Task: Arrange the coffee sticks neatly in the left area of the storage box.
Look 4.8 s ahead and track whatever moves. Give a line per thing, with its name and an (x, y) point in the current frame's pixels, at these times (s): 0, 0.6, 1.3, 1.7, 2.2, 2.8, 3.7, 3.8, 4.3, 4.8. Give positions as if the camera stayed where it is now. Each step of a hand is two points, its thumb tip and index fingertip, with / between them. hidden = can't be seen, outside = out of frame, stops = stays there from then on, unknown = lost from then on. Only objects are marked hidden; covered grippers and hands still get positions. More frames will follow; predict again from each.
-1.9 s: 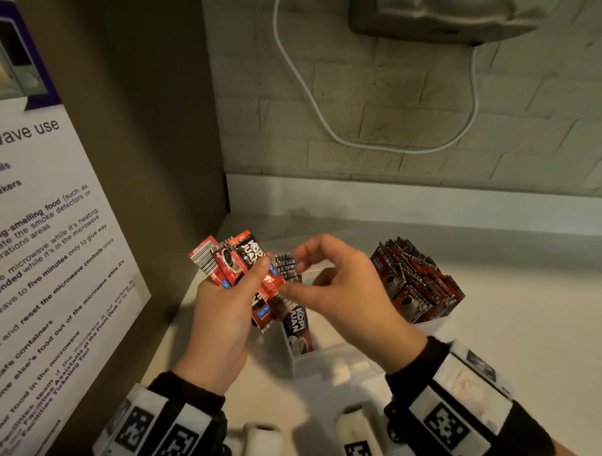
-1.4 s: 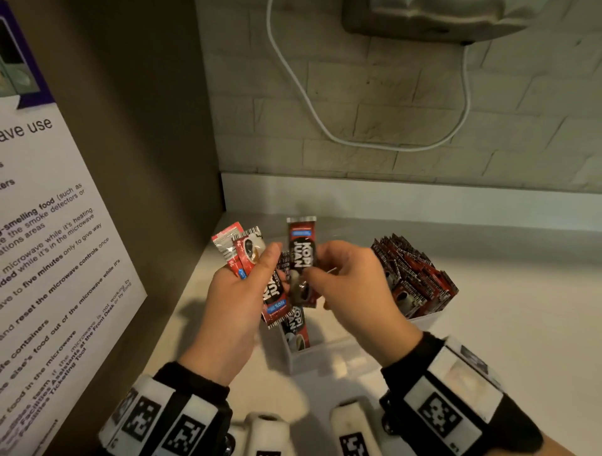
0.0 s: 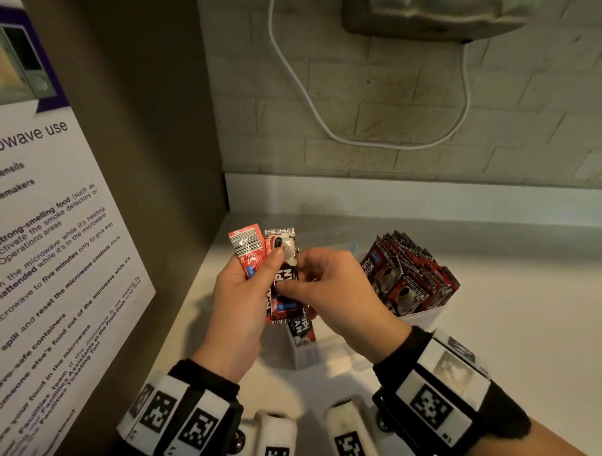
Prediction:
red and black coffee stick: (283, 273) (323, 259) (298, 319) (298, 318) (298, 318) hidden hidden hidden hidden hidden
red and black coffee stick: hidden (238, 272) (251, 272) (306, 285) (318, 277) (296, 310) (296, 299) (297, 299) (296, 300) (302, 317)
left hand: (278, 248)/(284, 242) (244, 234)/(261, 256) (250, 274)/(262, 256) (282, 292)/(296, 251) (284, 270)/(265, 235) (294, 313)/(265, 270) (293, 307)/(279, 265) (292, 307)/(278, 262) (293, 310)/(276, 261) (289, 280)/(255, 230)
right hand: (274, 283)/(285, 279) (327, 251)/(327, 243) (293, 304)/(310, 275) (304, 264)/(294, 252) (317, 281)/(325, 273) (292, 341)/(299, 306) (287, 324)/(289, 288) (286, 325)/(291, 291) (287, 323)/(300, 298) (305, 302)/(318, 268)

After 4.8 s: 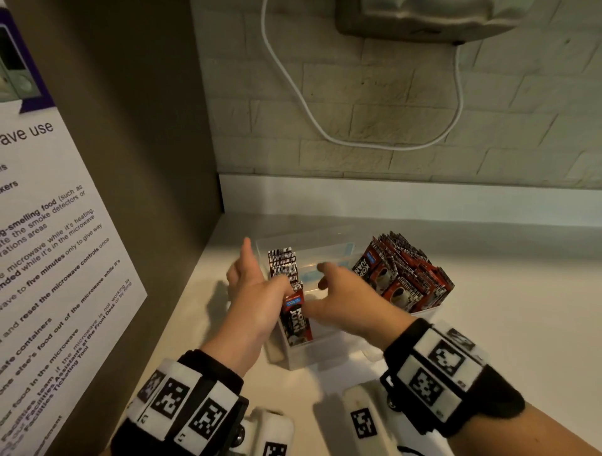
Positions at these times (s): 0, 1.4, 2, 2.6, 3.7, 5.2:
thick bunch of red coffee sticks: hidden (380, 270) (382, 267) (377, 266) (365, 264) (345, 230)
left hand: (283, 281)/(248, 231) (387, 288)/(367, 262) (394, 286)/(382, 262) (383, 274)/(379, 260) (374, 256)/(366, 251) (356, 228)/(346, 217)
right hand: (298, 304)/(312, 269) (396, 294)/(377, 237) (393, 293)/(380, 234) (385, 283)/(380, 233) (391, 280)/(387, 231) (340, 313)/(345, 318)

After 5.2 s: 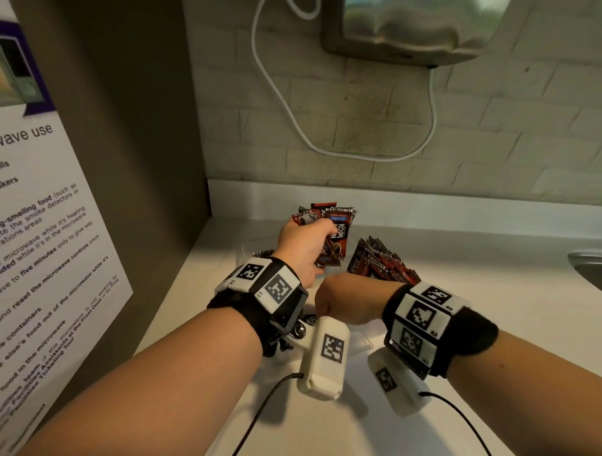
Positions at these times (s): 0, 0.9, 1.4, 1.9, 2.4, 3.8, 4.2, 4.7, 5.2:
thick bunch of red coffee sticks: (325, 233) (338, 228) (310, 223) (241, 215) (228, 237) (222, 294) (219, 294) (201, 283) (218, 255)
red and black coffee stick: hidden (319, 324) (319, 324) (319, 324) hidden (274, 310) stops
left hand: (335, 231)/(327, 221) (350, 226)/(351, 223) (345, 204)/(342, 219) (254, 189)/(254, 199) (245, 209)/(243, 208) (240, 269)/(240, 274) (237, 272)/(237, 277) (217, 255)/(219, 264) (241, 238)/(249, 228)
right hand: (319, 312)/(324, 317) (374, 226)/(350, 214) (325, 239)/(316, 228) (313, 304)/(312, 310) (314, 318)/(312, 315) (272, 336)/(269, 317) (266, 332)/(263, 313) (271, 315)/(284, 289) (233, 261)/(237, 221)

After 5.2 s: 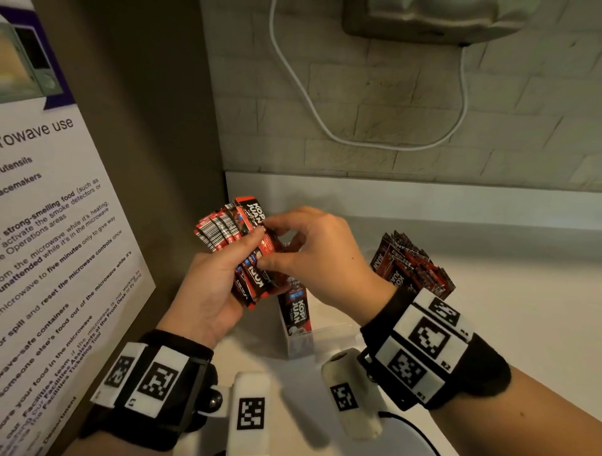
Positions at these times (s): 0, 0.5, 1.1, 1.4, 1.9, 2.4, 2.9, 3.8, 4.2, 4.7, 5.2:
thick bunch of red coffee sticks: (240, 250) (252, 250) (232, 266) (241, 284) (244, 288) (240, 285) (232, 261) (234, 264) (235, 268) stops
red and black coffee stick: hidden (283, 261) (330, 252) (314, 268) (311, 264) (310, 262) (305, 260) stops
red and black coffee stick: hidden hidden (241, 259) (251, 278) (254, 282) (252, 279) (248, 251) (314, 264) (315, 264) (315, 262) (307, 263)
left hand: (263, 233)/(271, 222) (281, 238)/(281, 220) (255, 247)/(249, 236) (262, 265)/(258, 259) (267, 270)/(262, 262) (263, 258)/(262, 266) (255, 245)/(255, 240) (250, 247)/(253, 248) (251, 250)/(253, 249) (253, 255)/(253, 253) (251, 254)/(253, 254)
right hand: (255, 257)/(258, 215) (270, 259)/(268, 233) (336, 259)/(335, 254) (313, 276)/(319, 272) (310, 259)/(324, 267) (309, 264)/(314, 271) (331, 230)/(334, 235) (323, 275)/(322, 277) (308, 282)/(319, 274) (310, 275)/(322, 272) (307, 280)/(320, 275)

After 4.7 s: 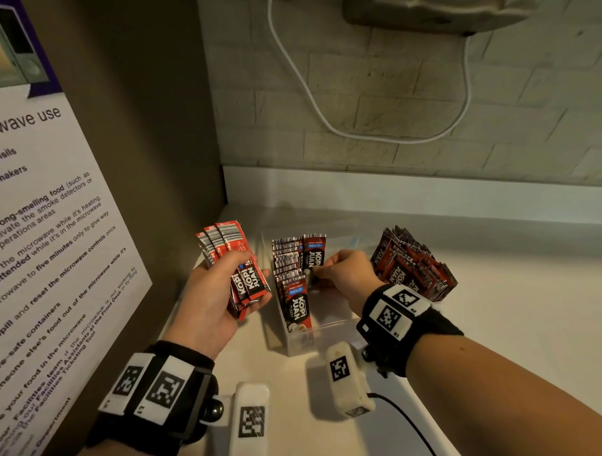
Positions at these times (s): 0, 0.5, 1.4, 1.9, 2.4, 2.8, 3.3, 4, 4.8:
thick bunch of red coffee sticks: (234, 268) (233, 268) (232, 267) (233, 267) (224, 254) (229, 265) (229, 265) (228, 263) (249, 260)
left hand: (251, 250)/(252, 249) (249, 250)/(252, 250) (249, 249)/(250, 248) (250, 249)/(251, 249) (241, 235)/(245, 234) (245, 245)/(251, 244) (247, 246)/(252, 246) (246, 243)/(251, 245) (277, 244)/(278, 242)
right hand: (310, 271)/(321, 268) (307, 275)/(319, 271) (318, 295)/(304, 284) (316, 294)/(298, 286) (334, 244)/(330, 242) (311, 242)/(296, 240) (318, 243)/(315, 240) (314, 239)/(317, 224) (304, 218)/(301, 199)

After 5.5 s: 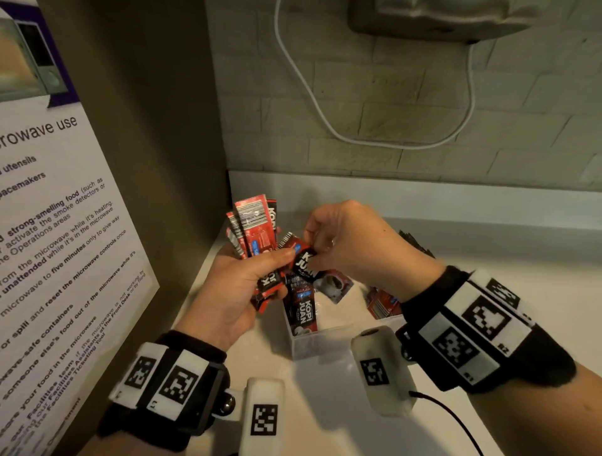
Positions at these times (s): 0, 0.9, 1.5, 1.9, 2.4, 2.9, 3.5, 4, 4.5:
thick bunch of red coffee sticks: (256, 250) (242, 260) (243, 262) (251, 263) (267, 262) (241, 245) (239, 257) (239, 261) (245, 263)
red and black coffee stick: hidden hidden hidden (257, 253) (303, 239) (310, 256) (333, 265) (323, 264) (322, 263)
left hand: (294, 253)/(287, 236) (273, 247)/(272, 242) (272, 246)/(269, 241) (270, 244)/(276, 242) (298, 258)/(296, 246) (279, 239)/(270, 229) (272, 245)/(260, 238) (270, 248)/(260, 240) (264, 247)/(271, 248)
right hand: (310, 265)/(305, 251) (322, 272)/(331, 265) (318, 269)/(330, 265) (340, 243)/(352, 234) (280, 234)/(290, 230) (312, 279)/(311, 253) (337, 263)/(343, 258) (323, 266)/(332, 262) (325, 264)/(339, 258)

